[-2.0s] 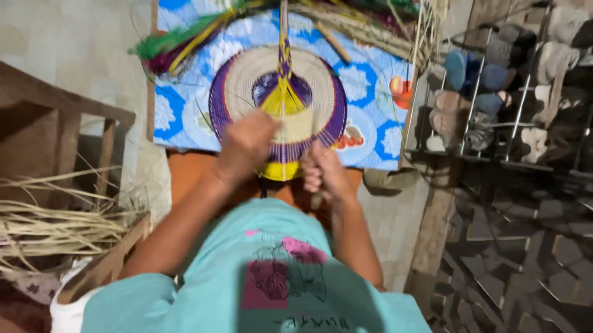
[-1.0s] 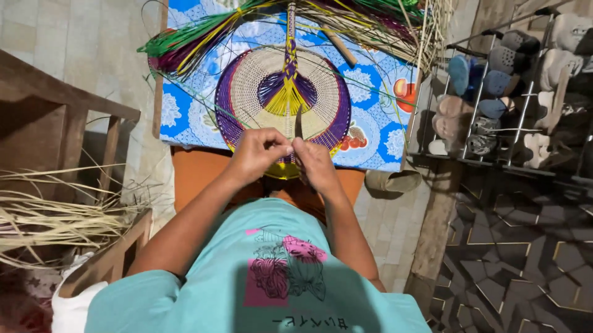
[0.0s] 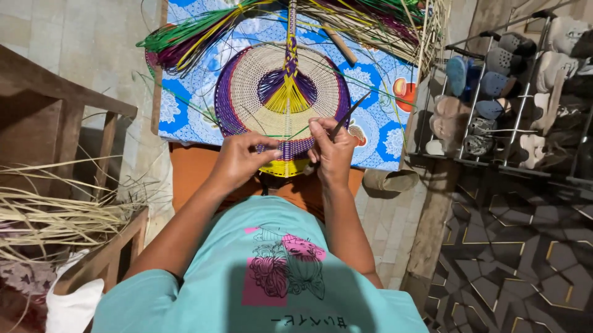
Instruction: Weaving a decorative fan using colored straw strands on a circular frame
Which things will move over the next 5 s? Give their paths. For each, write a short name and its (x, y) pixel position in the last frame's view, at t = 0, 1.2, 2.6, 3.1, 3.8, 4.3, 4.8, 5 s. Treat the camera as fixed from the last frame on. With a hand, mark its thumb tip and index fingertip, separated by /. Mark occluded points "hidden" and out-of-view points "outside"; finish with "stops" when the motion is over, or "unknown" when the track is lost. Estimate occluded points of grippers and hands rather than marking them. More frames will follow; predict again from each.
small dark-bladed knife: (336, 130) (308, 128) (306, 181) (302, 181) (322, 176) (322, 166) (316, 129) (318, 130)
green straw strand: (293, 137) (300, 141) (284, 186) (280, 190) (287, 145) (290, 130) stops
left hand: (279, 154)/(279, 144) (299, 145)/(299, 139) (280, 183)/(279, 184) (279, 186)/(272, 188) (261, 123)/(257, 121) (268, 114)/(264, 113) (295, 132)/(295, 121) (294, 132)/(296, 123)
right hand: (315, 123)/(313, 124) (307, 127)/(303, 153) (286, 188)/(286, 186) (283, 192)/(283, 189) (309, 162)/(311, 164) (310, 146)/(308, 147) (287, 133)/(292, 133) (291, 132)/(295, 134)

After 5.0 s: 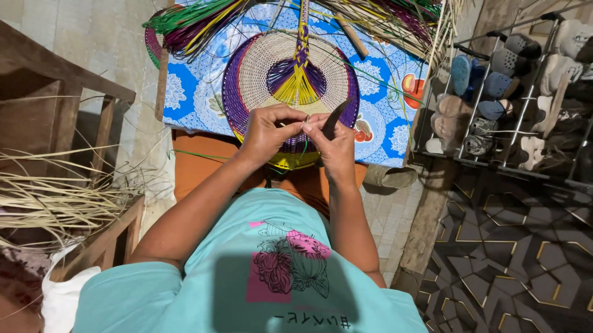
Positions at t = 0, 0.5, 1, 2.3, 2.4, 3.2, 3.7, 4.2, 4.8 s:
small dark-bladed knife: (330, 124) (335, 123) (339, 132) (336, 138) (337, 139) (344, 133) (328, 157) (400, 130) (318, 140)
green straw strand: (306, 125) (308, 125) (313, 132) (308, 154) (309, 154) (313, 135) (308, 126) (334, 126) (302, 142)
left hand: (305, 125)/(308, 116) (305, 127)/(312, 121) (306, 131)/(311, 134) (312, 152)/(310, 154) (315, 153)/(312, 156) (313, 136)/(317, 133) (298, 123)/(311, 120) (287, 130)/(285, 133) (303, 140)/(300, 143)
right hand: (302, 125)/(306, 127) (311, 121)/(311, 127) (314, 128)/(317, 134) (321, 143)/(319, 147) (323, 143)/(322, 148) (316, 132)/(319, 128) (325, 126)/(318, 122) (380, 128)/(384, 124) (304, 145)/(308, 146)

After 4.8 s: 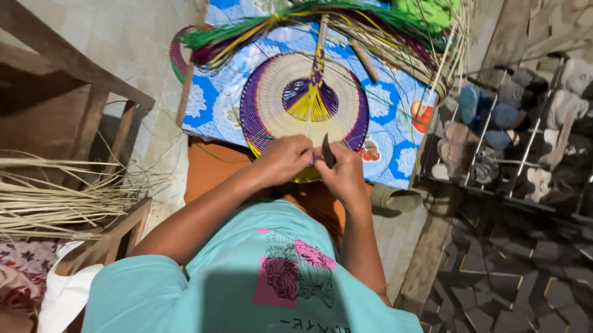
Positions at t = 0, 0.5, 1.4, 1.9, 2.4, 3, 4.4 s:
small dark-bladed knife: (328, 155) (403, 149) (365, 147) (349, 149) (360, 149) (337, 146) (369, 148)
green straw strand: (313, 156) (332, 133) (332, 143) (327, 150) (324, 149) (324, 152) (322, 142)
left hand: (314, 155)/(310, 158) (237, 127)/(241, 118) (307, 133)/(305, 139) (318, 136)/(326, 139) (301, 138)/(304, 140) (320, 151)/(318, 152) (291, 134)/(285, 134)
right hand: (314, 159)/(318, 160) (385, 148)/(384, 148) (350, 152)/(351, 155) (336, 153)/(337, 156) (346, 156)/(349, 158) (324, 154)/(327, 154) (356, 153)/(357, 157)

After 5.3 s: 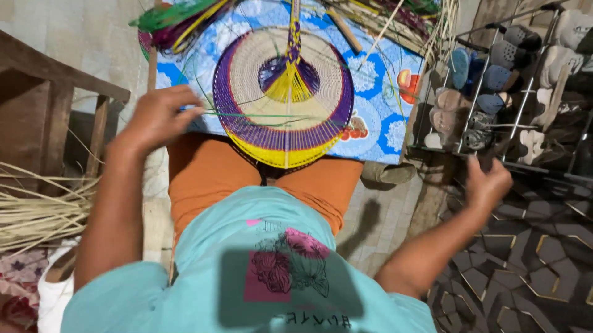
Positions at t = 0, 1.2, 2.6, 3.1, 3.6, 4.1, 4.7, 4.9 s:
small dark-bladed knife: (485, 159) (308, 149) (355, 117) (339, 113) (337, 113) (337, 112) (309, 114) (314, 114)
green straw strand: (269, 115) (295, 152) (319, 123) (305, 121) (304, 123) (303, 123) (294, 124) (291, 123)
left hand: (198, 110)/(197, 113) (298, 158)/(294, 160) (230, 77)/(222, 52) (288, 130)/(281, 119) (286, 130)/(280, 119) (287, 130)/(280, 119) (287, 126)/(280, 123) (271, 125)/(265, 124)
right hand: (473, 157)/(478, 167) (295, 149)/(300, 160) (339, 115)/(341, 123) (325, 120)/(333, 126) (324, 123)/(333, 129) (318, 123)/(330, 126) (300, 124)/(306, 117) (305, 122)/(307, 118)

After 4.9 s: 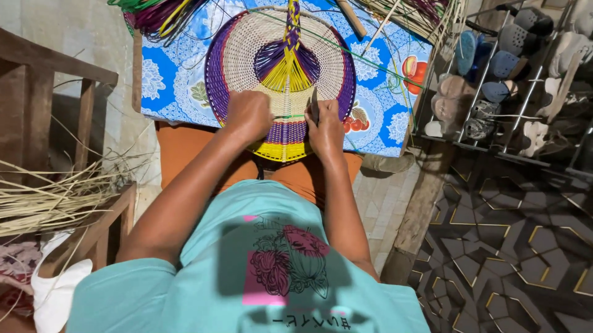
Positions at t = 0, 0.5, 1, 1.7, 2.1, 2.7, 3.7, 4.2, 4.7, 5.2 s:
small dark-bladed knife: (314, 108) (307, 108) (334, 110) (338, 110) (330, 109) (338, 104) (335, 102) (317, 105) (305, 113) (307, 111)
green straw strand: (290, 117) (287, 120) (302, 117) (299, 116) (297, 117) (299, 117) (300, 117) (285, 116) (290, 120) (267, 119)
left hand: (269, 119)/(262, 117) (280, 119)/(275, 119) (292, 119)/(291, 118) (273, 115)/(268, 113) (274, 114)/(270, 112) (274, 116)/(269, 113) (280, 114)/(268, 108) (270, 124)/(267, 113) (282, 121)/(275, 117) (205, 124)/(201, 124)
right hand: (305, 117)/(307, 113) (293, 116)/(310, 109) (311, 117)/(321, 122) (322, 117)/(327, 120) (311, 120)/(323, 120) (325, 113)/(330, 115) (316, 117)/(331, 117) (297, 120)/(315, 117) (295, 129)/(307, 112) (283, 128)/(309, 113)

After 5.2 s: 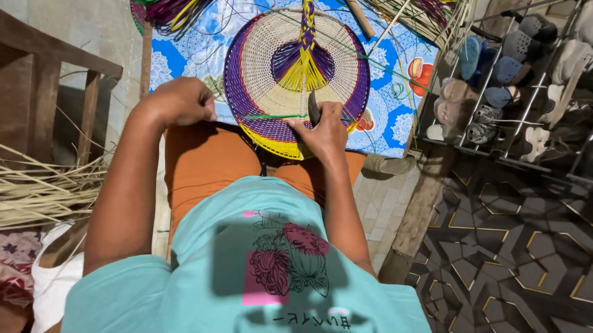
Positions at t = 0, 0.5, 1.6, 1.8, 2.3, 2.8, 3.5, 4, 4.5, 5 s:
small dark-bladed knife: (313, 110) (335, 115) (344, 106) (329, 107) (315, 108) (312, 110) (312, 107) (327, 110) stops
green straw strand: (273, 117) (305, 117) (302, 116) (295, 117) (291, 118) (278, 117) (272, 113) (281, 116) (279, 115) (294, 97)
left hand: (212, 119)/(207, 119) (292, 122)/(289, 122) (282, 123)/(276, 114) (283, 123)/(276, 112) (274, 114)/(271, 113) (238, 115)/(237, 115) (232, 111)/(247, 111) (242, 107)/(242, 112) (128, 72)/(120, 75) (276, 107)/(275, 109)
right hand: (289, 126)/(315, 112) (316, 121)/(317, 122) (325, 116)/(342, 114) (305, 117)/(328, 118) (306, 121)/(313, 113) (300, 129)/(314, 112) (296, 117)/(315, 109) (308, 127)/(323, 113) (308, 122)/(325, 114) (311, 126)/(326, 113)

